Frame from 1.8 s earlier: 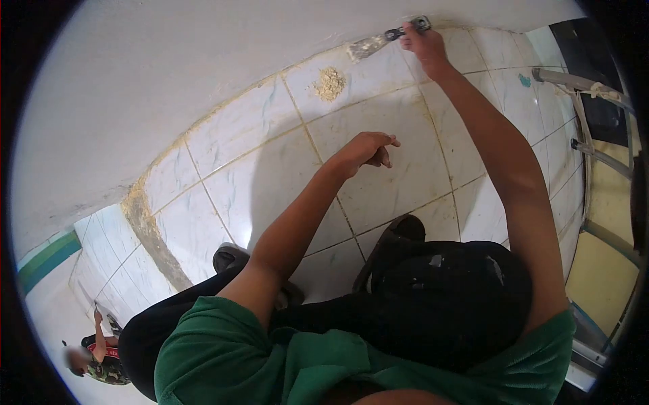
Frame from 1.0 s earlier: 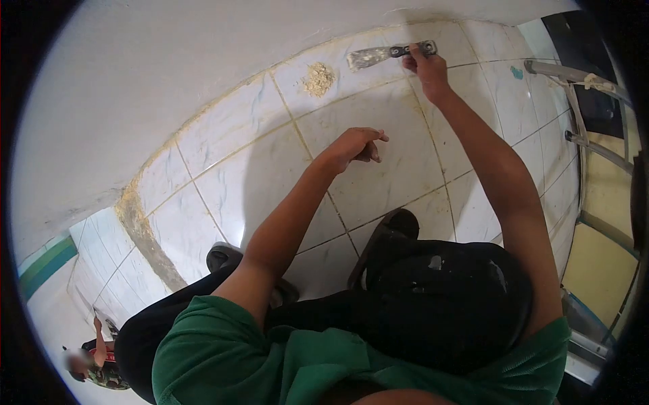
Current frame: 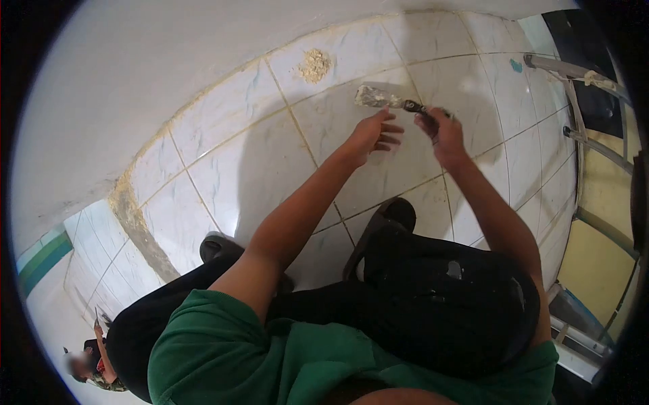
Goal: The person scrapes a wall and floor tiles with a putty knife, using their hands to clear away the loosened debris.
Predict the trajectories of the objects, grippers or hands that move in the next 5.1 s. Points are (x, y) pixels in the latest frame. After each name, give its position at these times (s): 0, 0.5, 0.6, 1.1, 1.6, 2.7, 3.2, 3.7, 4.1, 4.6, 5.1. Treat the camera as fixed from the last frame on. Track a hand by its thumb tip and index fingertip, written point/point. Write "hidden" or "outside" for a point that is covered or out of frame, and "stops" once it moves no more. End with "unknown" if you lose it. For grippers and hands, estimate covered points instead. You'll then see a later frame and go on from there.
putty knife with black handle: (403, 104) (373, 99) (371, 97) (366, 95) (365, 90) (360, 102) (363, 110) (358, 106) (355, 113) (352, 109) (350, 109)
left hand: (386, 113)/(396, 120) (370, 95)/(378, 98) (366, 91)/(373, 94) (360, 91)/(369, 94) (355, 85)/(363, 89) (352, 98)/(360, 101) (352, 101)/(361, 108) (348, 96)/(357, 102) (349, 104)/(359, 110) (346, 101)/(356, 107) (345, 99)/(357, 108)
right hand: (430, 108)/(426, 111) (386, 115)/(383, 118) (384, 111)/(380, 114) (380, 108)/(376, 111) (376, 100)/(374, 104) (370, 116)/(367, 117) (375, 124)/(371, 130) (368, 119)/(364, 126) (363, 126)/(356, 133) (359, 124)/(352, 131) (356, 122)/(351, 131)

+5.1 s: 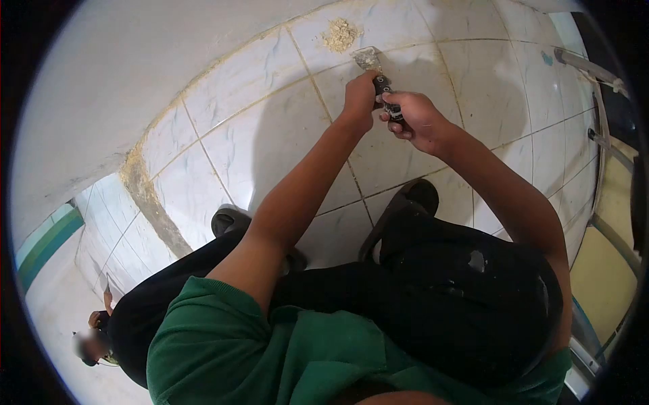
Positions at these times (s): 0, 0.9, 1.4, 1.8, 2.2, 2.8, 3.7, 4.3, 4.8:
putty knife with black handle: (379, 80) (371, 82) (368, 90) (360, 96) (354, 93) (360, 91) (369, 71) (386, 70) (369, 38)
left hand: (373, 71)/(385, 80) (365, 78)/(377, 85) (368, 86)/(373, 91) (357, 93)/(362, 99) (354, 91)/(357, 95) (357, 86)/(362, 91) (363, 63)/(375, 73) (382, 61)/(393, 74) (375, 38)/(365, 56)
right hand: (385, 94)/(380, 104) (376, 100)/(375, 110) (372, 105)/(371, 114) (366, 112)/(366, 119) (359, 107)/(358, 116) (360, 105)/(361, 113) (375, 87)/(374, 96) (394, 92)/(389, 100) (389, 95)/(387, 109)

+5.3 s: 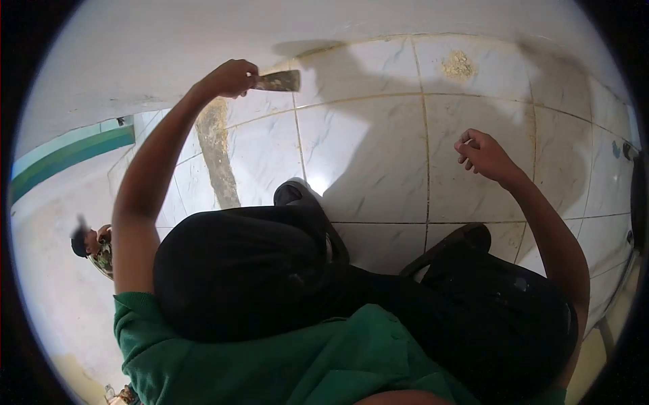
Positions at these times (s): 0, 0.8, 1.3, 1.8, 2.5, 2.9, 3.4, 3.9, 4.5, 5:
putty knife with black handle: (253, 82) (239, 85) (241, 85) (240, 88) (245, 89) (272, 112) (246, 134) (202, 161) (205, 144) (206, 134)
left hand: (259, 77)/(250, 85) (238, 87)/(239, 88) (240, 88)/(241, 89) (239, 89)/(240, 89) (245, 89)/(241, 98) (271, 103)/(274, 114) (244, 129)/(252, 135) (201, 159)/(201, 162) (206, 142)/(206, 147) (207, 132)/(206, 140)
right hand: (458, 145)/(464, 151) (450, 147)/(455, 150) (448, 148)/(454, 149) (443, 147)/(450, 148) (444, 146)/(451, 147) (404, 128)/(413, 115) (275, 159)/(292, 164) (294, 156)/(308, 154) (296, 156)/(309, 154) (307, 162)/(317, 159)

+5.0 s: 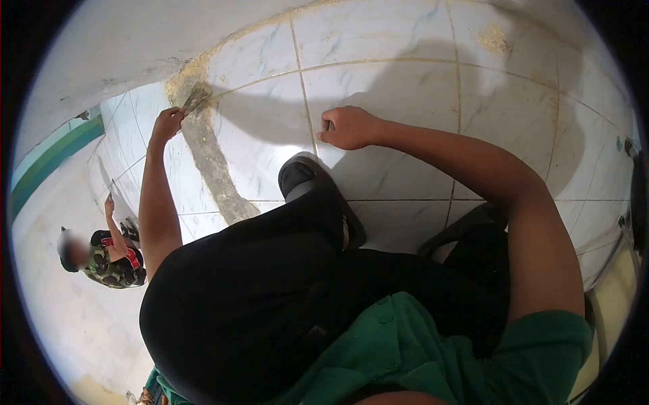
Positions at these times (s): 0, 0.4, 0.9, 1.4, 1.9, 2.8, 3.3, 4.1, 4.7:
putty knife with black handle: (182, 111) (174, 98) (184, 83) (187, 86) (203, 70) (258, 41) (259, 38) (276, 30) (276, 31)
left hand: (183, 108)/(184, 117) (180, 92)/(178, 98) (183, 83)/(182, 90) (188, 84)/(187, 92) (208, 65)/(206, 74) (262, 40)/(253, 47) (260, 36)/(250, 51) (275, 32)/(267, 43) (276, 32)/(269, 44)
right hand: (321, 137)/(331, 131) (328, 134)/(337, 129) (331, 134)/(339, 129) (334, 131)/(342, 128) (336, 132)/(344, 129) (341, 137)/(350, 133) (350, 140)/(358, 135) stops

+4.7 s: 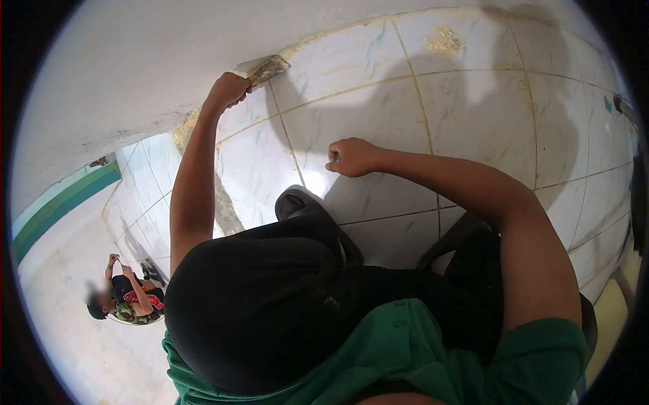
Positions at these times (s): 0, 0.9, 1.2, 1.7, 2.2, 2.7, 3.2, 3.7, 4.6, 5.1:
putty knife with black handle: (249, 81) (284, 100) (268, 101) (278, 88) (293, 81) (317, 77) (304, 83) (285, 94) (334, 74) (328, 75)
left hand: (249, 82)/(246, 93) (281, 95)/(293, 97) (268, 97)/(273, 100) (279, 83)/(281, 90) (296, 76)/(294, 86) (319, 75)/(315, 82) (306, 79)/(305, 83) (289, 89)/(291, 95) (334, 74)/(331, 81) (327, 73)/(325, 79)
right hand: (330, 169)/(337, 163) (285, 130)/(286, 140) (279, 123)/(284, 136) (297, 106)/(298, 118) (316, 102)/(314, 113) (329, 108)/(325, 119) (321, 107)/(317, 118) (308, 114)/(306, 124) (337, 108)/(330, 114) (333, 109)/(326, 113)

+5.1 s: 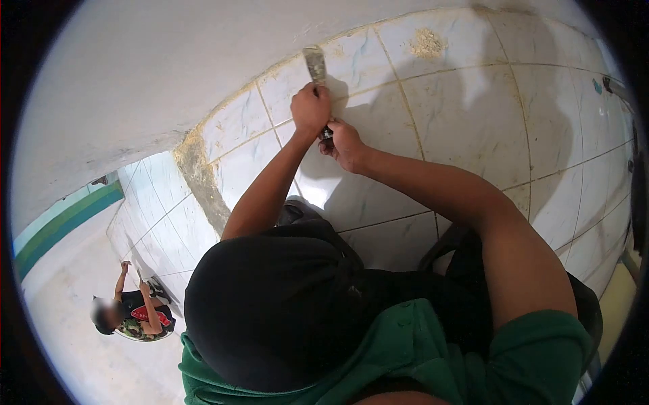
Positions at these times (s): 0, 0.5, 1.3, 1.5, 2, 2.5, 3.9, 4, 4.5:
putty knife with black handle: (320, 88) (278, 90) (293, 61) (278, 69) (309, 56) (327, 50) (353, 46) (323, 59) (326, 57)
left hand: (320, 86)/(318, 92) (279, 99)/(280, 100) (294, 62)/(287, 68) (278, 68)/(274, 71) (311, 52)/(299, 61) (326, 49)/(316, 54) (356, 47)/(339, 50) (331, 59)/(314, 65) (330, 54)/(314, 69)
right hand: (328, 120)/(321, 125) (312, 150)/(319, 155) (325, 153)/(333, 160) stops

